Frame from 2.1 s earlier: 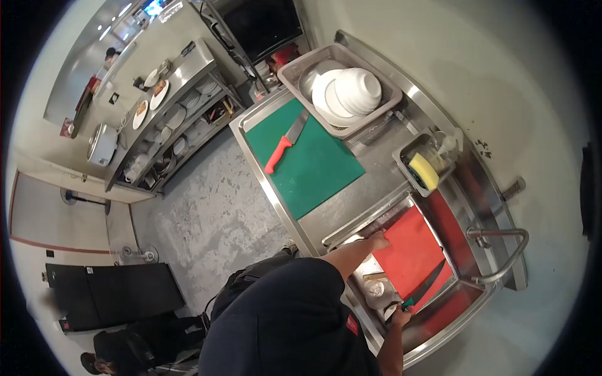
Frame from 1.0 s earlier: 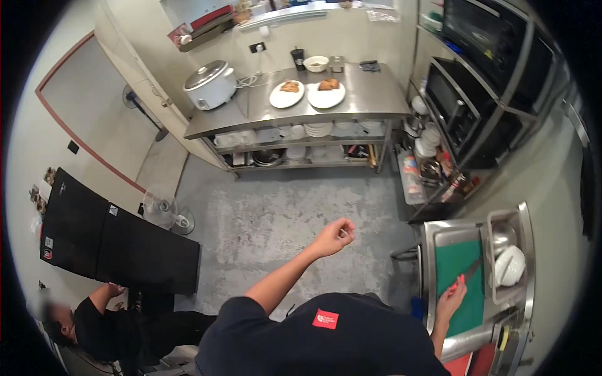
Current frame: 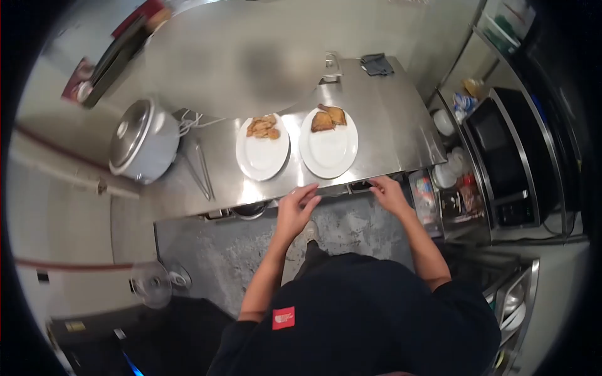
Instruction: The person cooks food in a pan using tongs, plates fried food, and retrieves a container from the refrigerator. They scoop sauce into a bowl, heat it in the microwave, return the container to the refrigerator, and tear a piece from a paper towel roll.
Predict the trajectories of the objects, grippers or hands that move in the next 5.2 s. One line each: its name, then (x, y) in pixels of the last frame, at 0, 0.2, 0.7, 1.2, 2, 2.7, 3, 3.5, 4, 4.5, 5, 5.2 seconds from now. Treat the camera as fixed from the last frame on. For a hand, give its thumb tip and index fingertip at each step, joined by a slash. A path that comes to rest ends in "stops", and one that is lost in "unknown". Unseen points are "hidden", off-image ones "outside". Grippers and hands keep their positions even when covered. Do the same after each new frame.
small white bowl: hidden hidden hidden hidden hidden hidden (267, 178) (250, 204) (228, 243) (189, 203) (188, 188) (188, 188)
left hand: (318, 199)/(316, 186) (350, 131)/(351, 120) (380, 70)/(379, 70) (372, 72)/(372, 73) (193, 203)/(189, 205) (195, 241)/(192, 239) (199, 257)/(197, 253) (201, 267)/(199, 263) (189, 207)/(189, 201) (186, 210)/(185, 204) (190, 206)/(186, 206) (222, 235)/(223, 238)
right hand: (374, 189)/(373, 182) (399, 174)/(400, 169) (390, 71)/(389, 68) (381, 72)/(380, 69) (277, 223)/(283, 224) (259, 198)/(258, 206) (269, 179)/(268, 188) (275, 178)/(271, 183) (231, 240)/(235, 244) (234, 213)/(239, 216) (404, 194)/(403, 196) (289, 198)/(293, 200)

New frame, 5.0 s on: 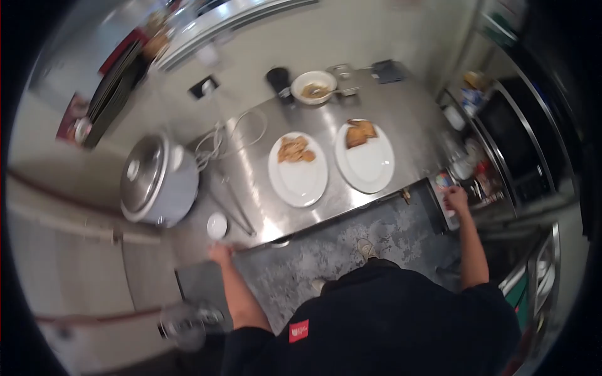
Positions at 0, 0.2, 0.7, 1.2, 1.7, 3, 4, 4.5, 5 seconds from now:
metal tongs: (232, 200) (232, 200) (235, 182) (208, 342) outside hidden hidden hidden hidden
left hand: (222, 243)/(216, 243) (265, 267)/(266, 270) outside (306, 374)/(309, 372) outside outside outside outside outside
right hand: (443, 194)/(442, 196) (340, 219)/(343, 219) (248, 197)/(249, 189) (228, 339)/(224, 331) outside unknown

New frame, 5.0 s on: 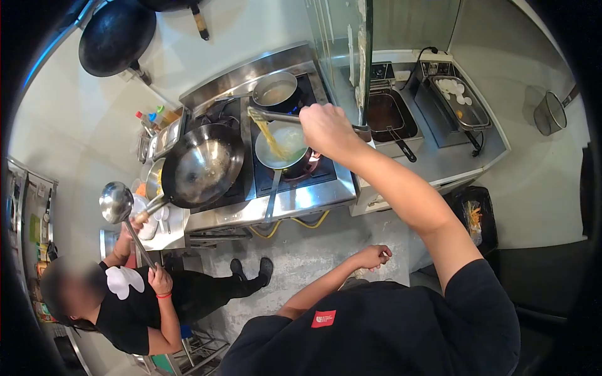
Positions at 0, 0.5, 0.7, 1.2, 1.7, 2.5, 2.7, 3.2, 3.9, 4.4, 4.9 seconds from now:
metal tongs: (292, 118) (307, 126) (323, 154) (411, 180) hidden (529, 125) (494, 123) (484, 126) (440, 329) outside outside
round fried food piece: (459, 114) (459, 114) (459, 114) (459, 114) (459, 114) (459, 114) (459, 114) (462, 111) (460, 286) outside outside
yellow noodles: (271, 139) (283, 147) (283, 147) (283, 147) (283, 147) hidden hidden hidden hidden hidden hidden
left hand: (388, 260)/(390, 255) (390, 261)/(392, 257) (399, 263)/(401, 259) (425, 269)/(424, 267) (459, 255)/(455, 257) (459, 207)/(458, 209) (455, 209)/(454, 211) (444, 206)/(443, 209) (416, 258)/(416, 255) (394, 347)/(396, 346) outside
right hand: (312, 128)/(313, 128) (325, 137)/(324, 139) (335, 160)/(336, 160) (434, 195)/(438, 193) unknown

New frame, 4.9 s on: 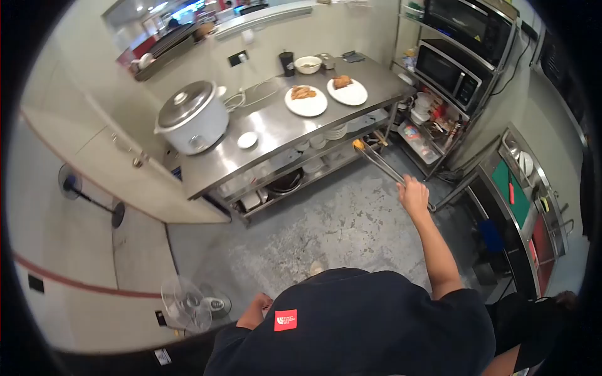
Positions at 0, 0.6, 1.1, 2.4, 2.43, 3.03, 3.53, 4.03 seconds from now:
metal tongs: (386, 168) (371, 76) (375, 74) (365, 73) (364, 75) (280, 125) (272, 121) (265, 118)
round fried food piece: (357, 144) (351, 81) (353, 85) (351, 84) (351, 84) (351, 84) hidden hidden
left hand: (274, 300)/(272, 301) (305, 211)/(304, 214) (339, 202)/(337, 203) (341, 217)/(336, 216) (340, 217)/(336, 217) (314, 292)/(317, 291) (323, 324)/(326, 324) outside
right hand: (399, 186)/(405, 179) (383, 85)/(382, 82) (389, 83)/(386, 78) (381, 83)/(382, 81) (379, 87)/(380, 85) (290, 136)/(296, 138) (277, 133)/(279, 128) (234, 220)/(231, 217)

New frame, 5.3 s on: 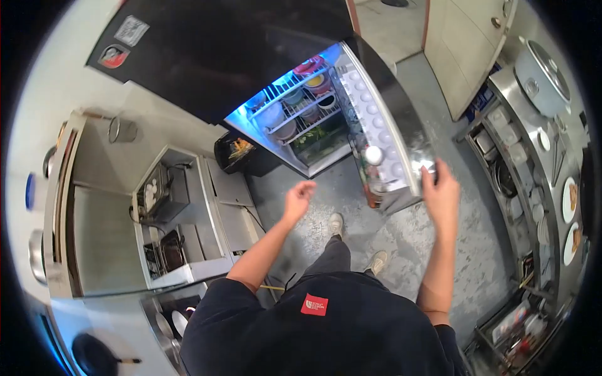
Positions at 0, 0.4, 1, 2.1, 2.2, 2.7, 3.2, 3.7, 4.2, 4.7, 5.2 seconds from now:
black lower refrigerator door: (386, 127) (409, 131) (394, 116) (379, 106) stops
round plastic tub with yellow label: hidden (262, 94) (250, 99) (309, 115) (313, 122) (318, 132) (325, 143) (293, 92) (286, 95) hidden hidden
square steel food pan: hidden hidden hidden hidden hidden (251, 95) (272, 103) (271, 106) (266, 157) (255, 170) (257, 172)
square steel lid: hidden hidden hidden hidden hidden hidden (255, 107) (254, 109) (250, 144) (239, 157) (240, 161)
left hand: (307, 194)/(315, 186) (271, 123)/(271, 121) (243, 97)/(243, 106) (235, 79)/(239, 81) (234, 77)/(237, 78) (238, 90)/(238, 89) (245, 113)/(248, 114) (246, 115)/(248, 118) (240, 161)/(241, 162) (229, 173)/(233, 174) (229, 177)/(232, 177)
right hand: (425, 167)/(437, 159) (493, 141)/(497, 137) (487, 127)/(490, 127) (312, 123)/(320, 120) (315, 132)/(323, 129) (323, 142)/(330, 140) (329, 151)/(338, 150) (297, 94)/(305, 90) (274, 94)/(278, 97) (249, 95)/(260, 94) (258, 93)/(263, 91)

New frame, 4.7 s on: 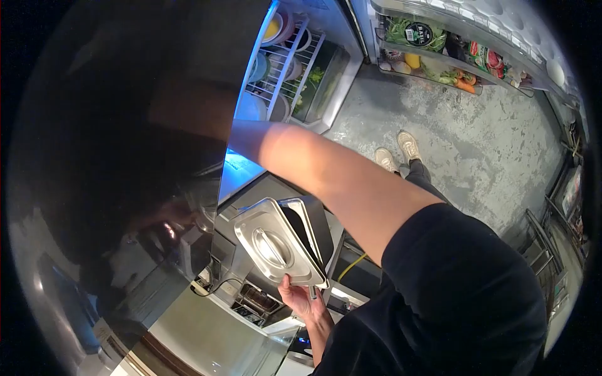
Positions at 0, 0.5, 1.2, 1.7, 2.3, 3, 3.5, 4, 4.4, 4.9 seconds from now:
black lower refrigerator door: (466, 39) (466, 39) outside (462, 65) (462, 65) (462, 65) (462, 65) hidden hidden hidden
square steel food pan: (306, 235) (306, 229) (538, 273) hidden hidden hidden hidden hidden hidden hidden
square steel lid: (273, 244) (275, 238) (515, 218) hidden hidden hidden hidden hidden hidden hidden
left hand: (282, 277)/(285, 266) (282, 271)/(282, 261) (506, 302)/(510, 269) unknown
right hand: (195, 118)/(207, 101) (204, 107)/(208, 97) unknown

